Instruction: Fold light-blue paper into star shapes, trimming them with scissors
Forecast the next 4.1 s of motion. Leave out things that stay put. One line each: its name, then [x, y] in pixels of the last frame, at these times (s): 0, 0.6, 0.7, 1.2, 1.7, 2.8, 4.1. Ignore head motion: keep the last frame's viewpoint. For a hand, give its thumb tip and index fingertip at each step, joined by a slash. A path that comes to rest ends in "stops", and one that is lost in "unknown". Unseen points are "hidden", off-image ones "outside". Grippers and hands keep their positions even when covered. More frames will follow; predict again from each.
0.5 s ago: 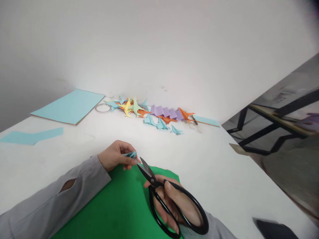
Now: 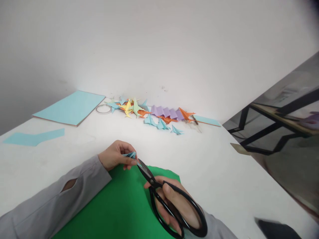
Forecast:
black-handled scissors: [160, 190] [162, 190] [162, 190] [161, 190] [161, 191] [160, 194] [157, 196]
right hand: [160, 180]/[141, 182] [161, 179]/[142, 181] [161, 179]/[142, 182] [161, 178]/[141, 184] [161, 178]/[141, 185] [158, 182]/[141, 189] [165, 199]/[145, 194]

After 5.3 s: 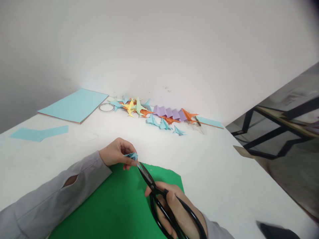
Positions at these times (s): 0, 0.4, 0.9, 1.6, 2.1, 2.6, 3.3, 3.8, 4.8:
black-handled scissors: [159, 197] [159, 196] [159, 197] [171, 181] [176, 177] [178, 174] [168, 192] stops
light-blue folded paper star: [133, 156] [133, 156] [133, 157] [135, 152] [150, 169] [151, 166] [146, 153] stops
left hand: [138, 166]/[135, 161] [138, 166]/[135, 161] [138, 167]/[135, 162] [143, 161]/[140, 158] [154, 178]/[153, 173] [152, 168]/[155, 161] [147, 159]/[148, 153] [147, 160]/[148, 155] [147, 160]/[150, 157]
right hand: [167, 187]/[143, 193] [163, 187]/[143, 193] [163, 186]/[143, 196] [156, 177]/[157, 169] [159, 173]/[164, 162] [163, 168]/[167, 159] [175, 174]/[148, 182] [171, 174]/[144, 181] [169, 173]/[144, 180]

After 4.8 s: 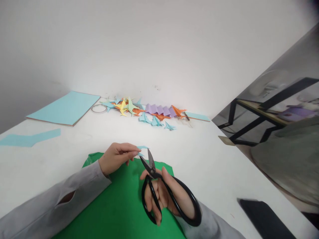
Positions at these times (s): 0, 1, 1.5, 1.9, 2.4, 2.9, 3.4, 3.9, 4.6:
light-blue folded paper star: [140, 150] [134, 152] [134, 152] [134, 154] stops
left hand: [140, 155]/[143, 152] [137, 158]/[135, 147] [136, 158]/[134, 149] [134, 160]/[135, 148] [133, 163]/[135, 150] stops
right hand: [160, 164]/[138, 174] [150, 170]/[136, 177] [149, 169]/[135, 177] [150, 172]/[137, 181] [149, 171]/[139, 185] [150, 173]/[140, 188] [149, 172]/[143, 192] [149, 173]/[144, 194] [149, 174]/[145, 195]

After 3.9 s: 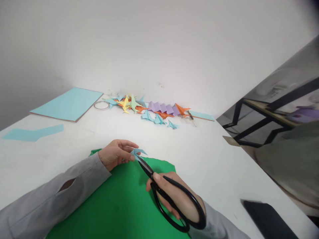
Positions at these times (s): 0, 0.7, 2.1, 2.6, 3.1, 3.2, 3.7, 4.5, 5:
black-handled scissors: [159, 184] [159, 184] [170, 155] stops
light-blue folded paper star: [136, 153] [136, 153] [132, 142] [145, 152] [149, 155] [149, 158] [147, 157] [147, 158] [145, 161]
left hand: [136, 160]/[138, 148] [136, 161]/[137, 149] [133, 143]/[135, 140] [144, 149]/[148, 148] [148, 153]/[153, 155] [150, 154]/[154, 155] [158, 168]/[153, 151] [157, 165]/[150, 153] [155, 165]/[149, 156]
right hand: [153, 171]/[147, 191] [153, 172]/[148, 193] [170, 157]/[171, 151] [153, 154]/[152, 148] [153, 159]/[151, 155] [153, 159]/[151, 155] [154, 162]/[151, 158] [155, 162]/[152, 159] [154, 165]/[151, 167]

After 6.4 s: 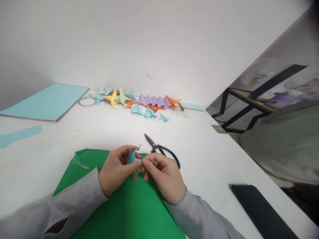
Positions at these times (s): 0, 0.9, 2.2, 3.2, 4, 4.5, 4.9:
left hand: [144, 161]/[140, 149] [141, 161]/[139, 153] [140, 162]/[140, 154] [141, 163]/[140, 153] [142, 159]/[140, 155] stops
right hand: [142, 158]/[143, 166] [142, 161]/[141, 166] [141, 164]/[138, 168] [143, 166]/[139, 166] [145, 170]/[139, 166] [144, 172]/[137, 168] [141, 161]/[140, 166]

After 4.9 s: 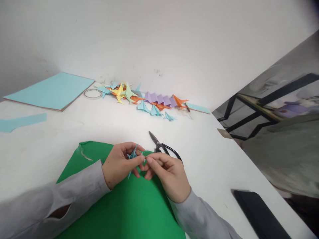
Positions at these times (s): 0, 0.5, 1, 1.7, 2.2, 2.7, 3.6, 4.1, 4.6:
left hand: [148, 157]/[145, 153] [147, 159]/[145, 153] [147, 158]/[145, 153] [145, 161]/[145, 154] [143, 162]/[143, 155] [147, 165]/[146, 154] [147, 161]/[144, 153] stops

